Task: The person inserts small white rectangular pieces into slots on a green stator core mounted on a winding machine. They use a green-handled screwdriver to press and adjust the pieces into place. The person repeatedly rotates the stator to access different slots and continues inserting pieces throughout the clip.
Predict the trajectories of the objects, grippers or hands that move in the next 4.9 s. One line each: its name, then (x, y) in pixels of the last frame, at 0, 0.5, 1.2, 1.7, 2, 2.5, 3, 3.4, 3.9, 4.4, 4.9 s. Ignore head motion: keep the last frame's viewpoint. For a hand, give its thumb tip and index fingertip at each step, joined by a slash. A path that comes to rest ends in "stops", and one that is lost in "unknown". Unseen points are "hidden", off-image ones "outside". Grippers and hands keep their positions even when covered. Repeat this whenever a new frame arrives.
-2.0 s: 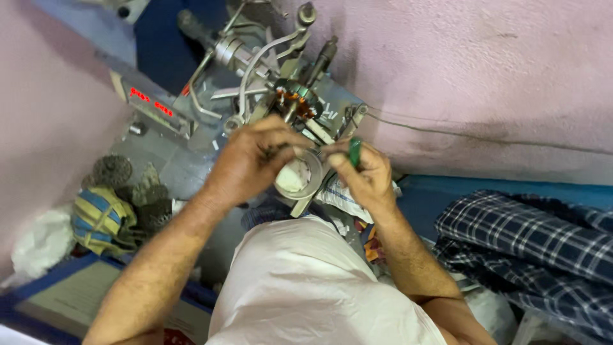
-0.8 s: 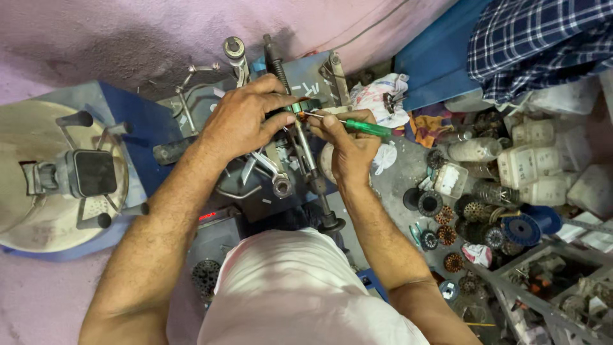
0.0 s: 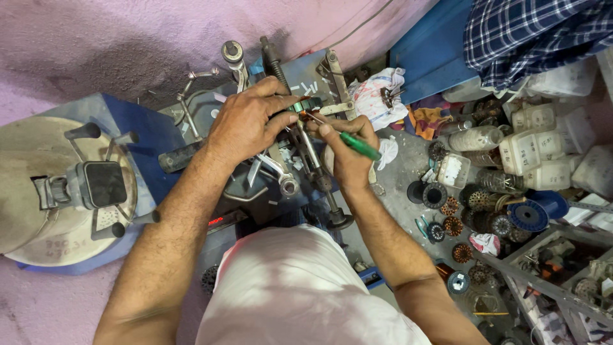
green-handled screwdriver: (349, 140) (314, 160) (327, 141) (322, 145) (320, 137) (321, 124) (318, 121) (313, 126) (318, 131) (316, 130) (326, 124)
green stator core with copper windings: (303, 106) (300, 105) (285, 113) (285, 113) (281, 126) (284, 122) stops
left hand: (294, 121)/(298, 101) (291, 119)/(294, 99) (289, 136)/(289, 119) (272, 140)/(274, 122) (276, 139)/(276, 112) (279, 136)/(281, 112) (279, 133)/(282, 110) stops
right hand: (327, 127)/(340, 128) (303, 132)/(313, 141) (298, 150)/(305, 125) (293, 145)/(295, 133) (295, 140)/(296, 127) (298, 133)/(302, 125) (295, 130)/(301, 124) (292, 129)/(300, 121) (293, 129)/(300, 125) (291, 129)/(299, 123) (297, 123)/(301, 120)

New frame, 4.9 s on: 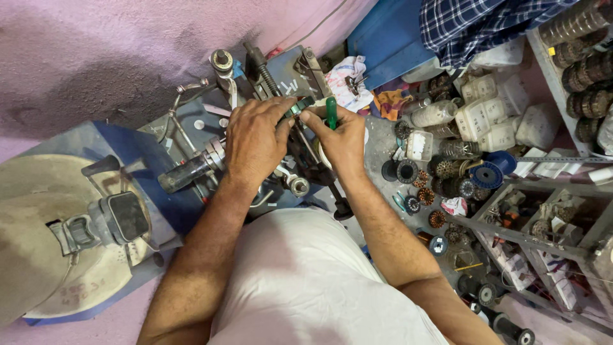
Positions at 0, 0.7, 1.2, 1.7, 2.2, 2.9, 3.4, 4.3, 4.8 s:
green-handled screwdriver: (331, 114) (327, 106) (360, 127) (415, 132) (423, 130) (415, 116) (396, 35) (358, 41) (355, 48)
green stator core with copper windings: (297, 108) (297, 106) (299, 127) (329, 119) (319, 106) (335, 98) (361, 68) (356, 72) (362, 71)
left hand: (291, 123)/(293, 99) (290, 120)/(292, 97) (299, 134)/(294, 117) (316, 125)/(309, 107) (306, 124)/(297, 78) (334, 113)/(304, 91) (363, 79)/(324, 63) (359, 87)/(326, 69) (366, 84)/(334, 70)
right hand: (304, 115)/(306, 112) (299, 112)/(302, 111) (333, 132)/(334, 126) (394, 143)/(392, 138) (415, 139)/(406, 131) (404, 112)/(390, 95) (392, 44)/(375, 40) (359, 52)/(345, 54) (356, 57)/(344, 59)

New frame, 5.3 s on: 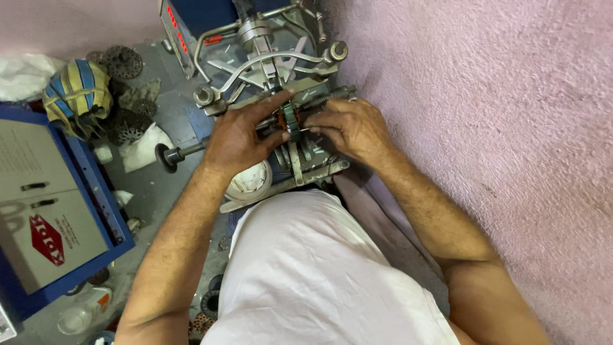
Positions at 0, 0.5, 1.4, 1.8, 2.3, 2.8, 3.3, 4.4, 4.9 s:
green-handled screwdriver: (310, 129) (315, 124) (335, 122) (347, 148) (354, 117) (326, 116) (338, 92) (335, 77) (336, 99)
left hand: (288, 140)/(289, 90) (288, 140)/(286, 83) (290, 140)/(287, 89) (298, 159)/(284, 125) (304, 154)/(284, 136) (306, 150)/(285, 133) stops
right hand: (318, 132)/(311, 122) (313, 127)/(311, 118) (328, 127)/(325, 118) (340, 137)/(328, 128) (335, 125)/(330, 117) (312, 123)/(321, 106) (318, 110)/(330, 83) (317, 103)/(325, 70) (314, 114)/(329, 92)

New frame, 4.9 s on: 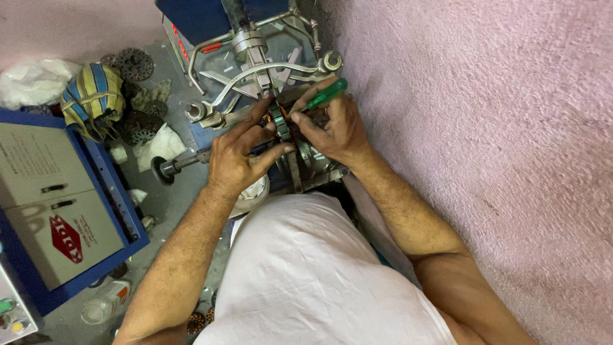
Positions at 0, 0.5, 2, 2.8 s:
green-handled screwdriver: (321, 99) (322, 145) (307, 146) hidden
left hand: (290, 149)/(270, 134) (254, 180)/(250, 172) (254, 179)/(253, 169) (280, 176)/(279, 160)
right hand: (298, 114)/(312, 92) (327, 169)/(325, 152) (311, 163)/(313, 142) (293, 174)/(290, 159)

